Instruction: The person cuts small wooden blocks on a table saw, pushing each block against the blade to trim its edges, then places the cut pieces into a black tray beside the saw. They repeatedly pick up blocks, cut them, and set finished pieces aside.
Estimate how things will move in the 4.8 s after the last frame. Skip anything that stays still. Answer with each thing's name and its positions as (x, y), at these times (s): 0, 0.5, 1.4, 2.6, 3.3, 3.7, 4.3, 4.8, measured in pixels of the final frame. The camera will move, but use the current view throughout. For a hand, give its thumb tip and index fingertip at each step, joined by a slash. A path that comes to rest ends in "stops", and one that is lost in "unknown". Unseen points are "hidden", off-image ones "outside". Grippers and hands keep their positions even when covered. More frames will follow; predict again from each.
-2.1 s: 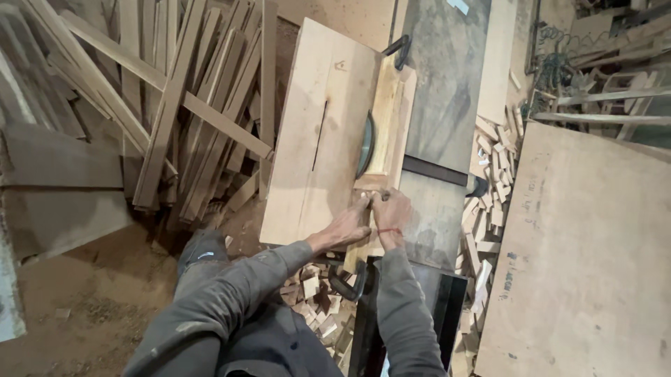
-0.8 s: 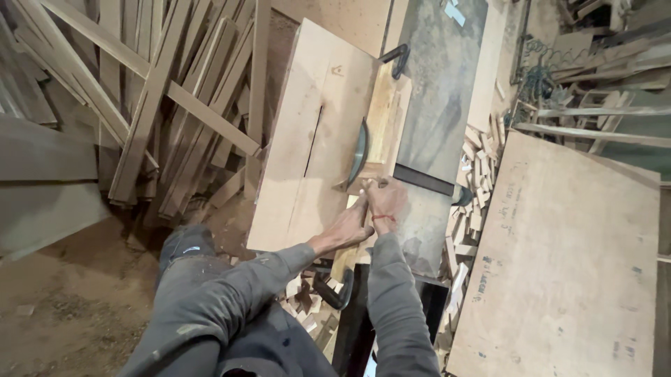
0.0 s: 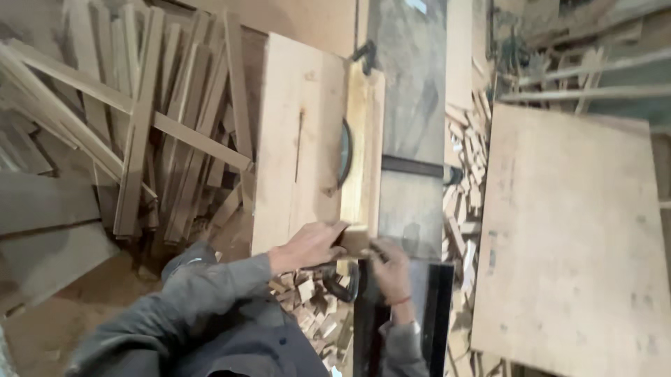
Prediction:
small brown wooden block: (354, 239) (333, 224) (351, 216) (355, 184) (355, 177) (356, 175) (360, 155) (320, 254)
left hand: (343, 251)/(346, 226) (319, 229)/(317, 227) (349, 251)/(355, 214) (362, 228)/(355, 190) (364, 222)/(356, 180) (371, 221)/(358, 184) (372, 202)/(362, 171) (306, 253)/(316, 249)
right hand: (369, 250)/(372, 238) (343, 295)/(343, 285) (358, 217)/(366, 219) (360, 187)/(368, 189) (362, 180)/(370, 183) (363, 178)/(372, 181) (360, 157)/(371, 159) (351, 287)/(354, 276)

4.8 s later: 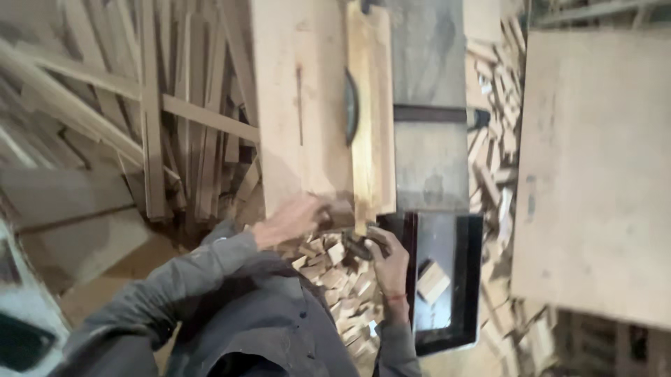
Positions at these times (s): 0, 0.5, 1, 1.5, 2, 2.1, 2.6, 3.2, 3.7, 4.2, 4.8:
two-tone square wooden block: (433, 283) (439, 289) (460, 293) (379, 257) (359, 240) (359, 240) (346, 267) (354, 248) (346, 246) (366, 174) (363, 169)
left hand: (321, 213)/(331, 209) (338, 297)/(339, 287) (325, 289)/(332, 272) (364, 253)/(365, 247) (345, 243)/(345, 235) (344, 250)/(346, 231) (335, 252)/(339, 246) (329, 248)/(336, 234) (323, 252)/(323, 234) (353, 197)/(358, 170) (366, 198)/(368, 176)
right hand: (371, 243)/(374, 232) (436, 295)/(446, 301) (477, 307)/(449, 276) (396, 268)/(382, 253) (374, 247)/(369, 241) (372, 249)/(369, 239) (365, 264)/(370, 257) (358, 260)/(362, 248) (355, 255)/(371, 227) (374, 182)/(383, 178) (374, 177)/(383, 178)

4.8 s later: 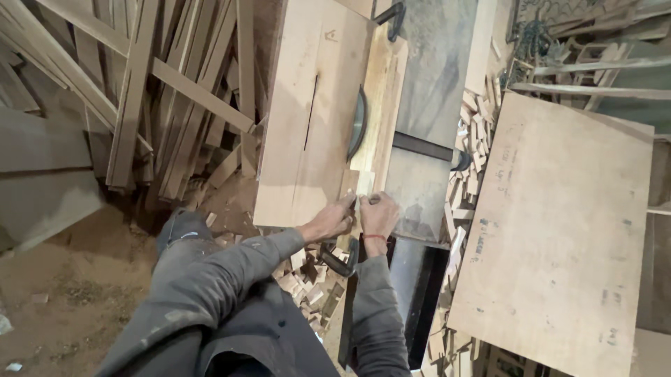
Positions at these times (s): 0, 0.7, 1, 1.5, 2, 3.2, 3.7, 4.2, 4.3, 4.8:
two-tone square wooden block: (358, 186) (361, 164) (364, 159) (366, 149) (369, 137) (337, 158) (334, 216) (353, 199) (358, 194) (357, 187)
left hand: (354, 214)/(359, 194) (355, 188)/(364, 171) (363, 196)/(371, 167) (367, 190)/(372, 154) (368, 181)/(378, 147) (317, 157)/(332, 144) (327, 220)/(326, 215) (331, 208)/(341, 194) (341, 212)/(352, 191) (350, 219)/(356, 184)
right hand: (363, 195)/(370, 197) (368, 173)/(373, 175) (368, 165)/(376, 167) (372, 156)/(379, 159) (376, 141)/(383, 144) (346, 255)/(357, 239) (347, 260)/(361, 249) (359, 209)/(366, 206) (362, 202)/(367, 203) (365, 194)/(369, 198)

